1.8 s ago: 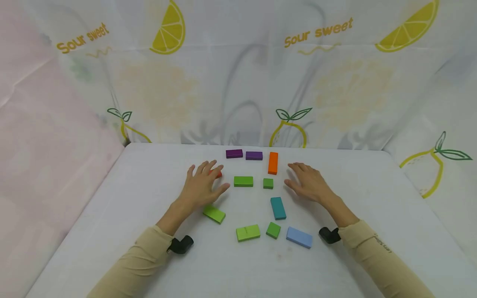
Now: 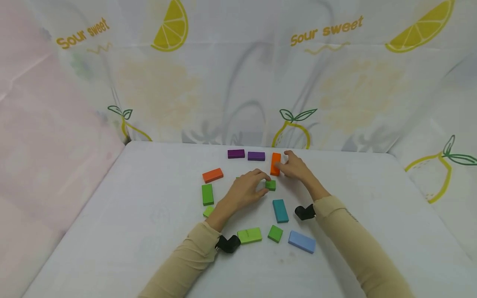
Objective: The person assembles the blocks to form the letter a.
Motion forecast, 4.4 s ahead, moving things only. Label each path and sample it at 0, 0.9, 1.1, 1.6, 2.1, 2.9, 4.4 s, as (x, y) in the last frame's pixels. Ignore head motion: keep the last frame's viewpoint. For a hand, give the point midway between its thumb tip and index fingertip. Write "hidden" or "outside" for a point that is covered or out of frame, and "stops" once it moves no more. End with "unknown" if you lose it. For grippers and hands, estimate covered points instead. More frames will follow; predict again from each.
right hand: (277, 158) (273, 158) (273, 158) (272, 159) (268, 163) (266, 165) (267, 168)

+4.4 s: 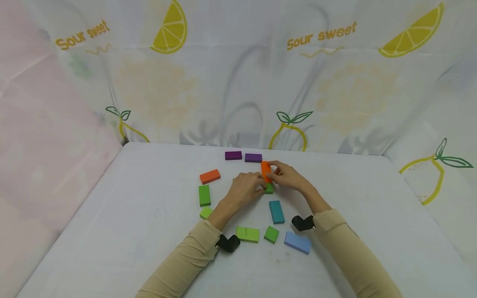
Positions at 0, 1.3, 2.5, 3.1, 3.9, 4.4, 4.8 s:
green rectangular block: hidden (244, 183) (246, 184) (251, 187) (256, 187) stops
left hand: (261, 190) (243, 186) (246, 186) (251, 189) (254, 189) stops
right hand: (264, 169) (267, 182) stops

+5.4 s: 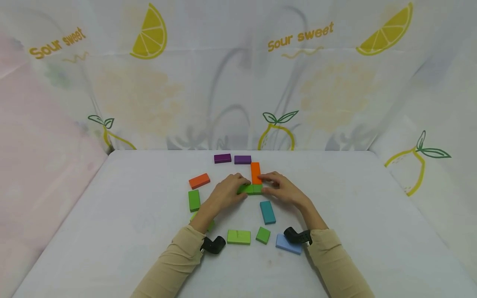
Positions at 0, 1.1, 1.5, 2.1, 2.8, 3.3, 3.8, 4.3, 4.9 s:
red-orange rectangular block: (199, 180) (199, 180) (199, 180) (202, 179) (203, 179) (211, 179) (225, 189) stops
left hand: (245, 190) (247, 188) (233, 176) (203, 178) (201, 180) (210, 180) (224, 191) (226, 192) (229, 192)

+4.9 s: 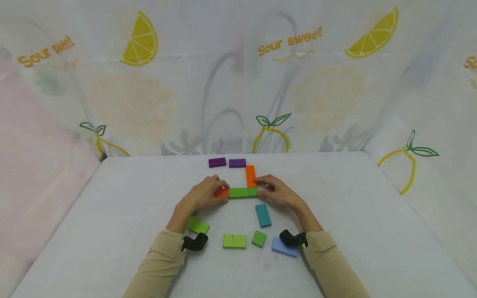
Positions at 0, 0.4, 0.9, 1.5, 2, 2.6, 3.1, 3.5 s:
right hand: (252, 188) (253, 187) (252, 188) (252, 186) (252, 186) (255, 178) (251, 172) (249, 172)

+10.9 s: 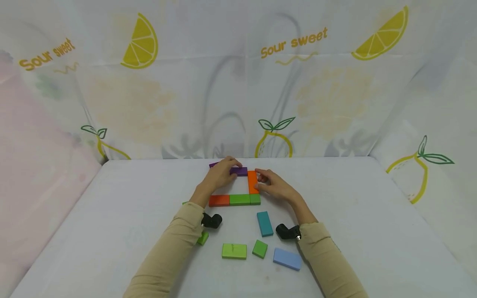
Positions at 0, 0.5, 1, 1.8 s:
left hand: (235, 172) (226, 166) (220, 165) (215, 167)

